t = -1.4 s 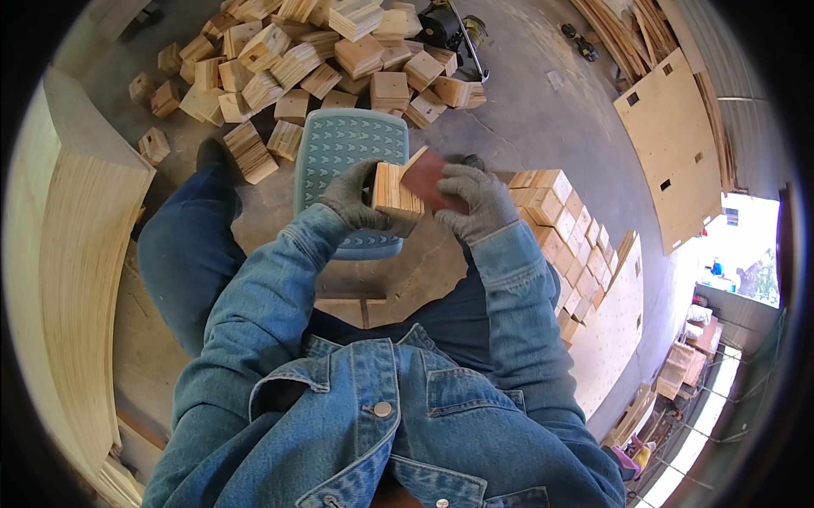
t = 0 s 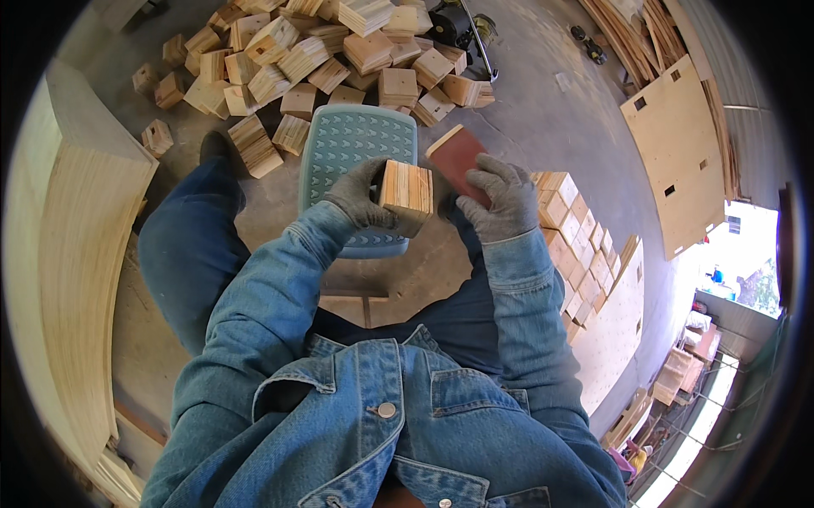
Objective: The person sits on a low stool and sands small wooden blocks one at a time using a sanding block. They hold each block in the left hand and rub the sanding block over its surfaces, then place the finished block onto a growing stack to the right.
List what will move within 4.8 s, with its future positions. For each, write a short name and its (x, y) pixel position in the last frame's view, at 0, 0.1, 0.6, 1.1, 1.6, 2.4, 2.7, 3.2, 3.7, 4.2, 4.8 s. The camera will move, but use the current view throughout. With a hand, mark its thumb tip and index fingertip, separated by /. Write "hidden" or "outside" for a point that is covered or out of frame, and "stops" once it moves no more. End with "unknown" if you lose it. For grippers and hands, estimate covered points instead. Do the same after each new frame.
layered plywood block: (407, 193) (404, 193) (398, 190) (388, 161) (371, 155) (378, 161) (376, 165) (386, 164) (377, 169) (369, 172) (386, 159)
red-brown sanding block: (460, 164) (444, 174) (433, 184) (464, 180) (402, 186) (407, 200) (395, 114) (410, 206) (395, 143) (381, 125) (393, 199)
left hand: (397, 227)/(392, 162) (398, 227)/(392, 162) (395, 227)/(391, 162) (392, 198)/(364, 133) (382, 177)/(361, 138) (384, 182)/(368, 140) (380, 186)/(360, 140) (385, 188)/(369, 141) (382, 189)/(365, 144) (387, 189)/(368, 141) (389, 191)/(367, 142)
right hand: (461, 208)/(468, 178) (450, 216)/(457, 186) (440, 225)/(450, 195) (457, 207)/(477, 183) (393, 226)/(400, 189) (401, 233)/(404, 196) (392, 152)/(397, 117) (403, 241)/(406, 206) (387, 181)/(392, 143) (376, 163)/(381, 126) (388, 233)/(391, 195)

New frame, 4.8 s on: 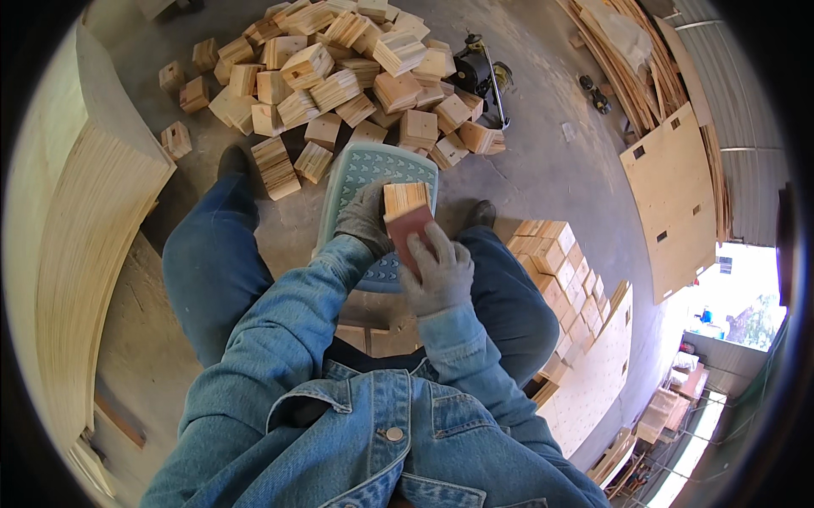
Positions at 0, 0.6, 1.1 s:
layered plywood block: (406, 199) (405, 202) (391, 207)
red-brown sanding block: (413, 240) (423, 248) (415, 150)
right hand: (405, 270)/(412, 236) (409, 277)/(419, 245) (404, 181)/(415, 149)

